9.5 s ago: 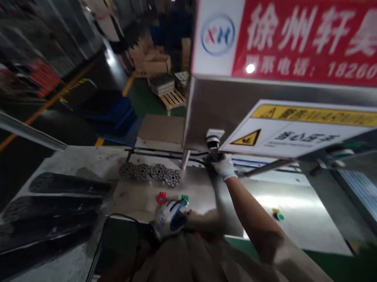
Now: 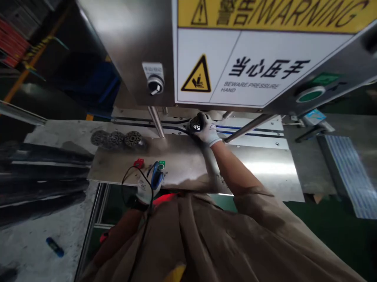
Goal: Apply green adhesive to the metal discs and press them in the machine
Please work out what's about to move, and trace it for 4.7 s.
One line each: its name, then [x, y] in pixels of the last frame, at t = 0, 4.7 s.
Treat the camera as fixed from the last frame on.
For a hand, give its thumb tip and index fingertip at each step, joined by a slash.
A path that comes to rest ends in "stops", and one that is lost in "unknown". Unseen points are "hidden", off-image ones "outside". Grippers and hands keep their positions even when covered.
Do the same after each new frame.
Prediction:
round slotted metal disc: [196, 125] [203, 132]
left hand: [161, 173]/[159, 163] [107, 153]/[77, 139]
right hand: [189, 128]/[196, 113] [188, 136]/[208, 123]

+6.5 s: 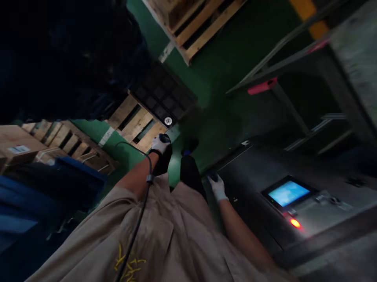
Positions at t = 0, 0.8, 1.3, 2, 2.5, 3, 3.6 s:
right hand: [205, 175]/[207, 173] [208, 186]/[207, 189] [248, 198]/[249, 193] outside outside unknown

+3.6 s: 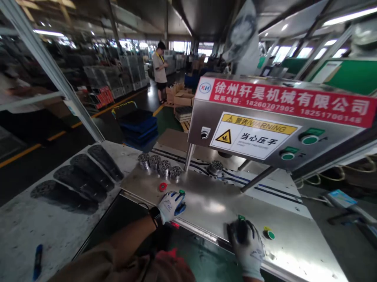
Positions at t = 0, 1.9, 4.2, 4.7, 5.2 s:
round slotted metal disc: [216, 167] [216, 165] outside outside hidden
left hand: [184, 205]/[185, 195] [168, 236]/[166, 230] unknown
right hand: [231, 225]/[240, 219] [207, 168]/[219, 161] unknown

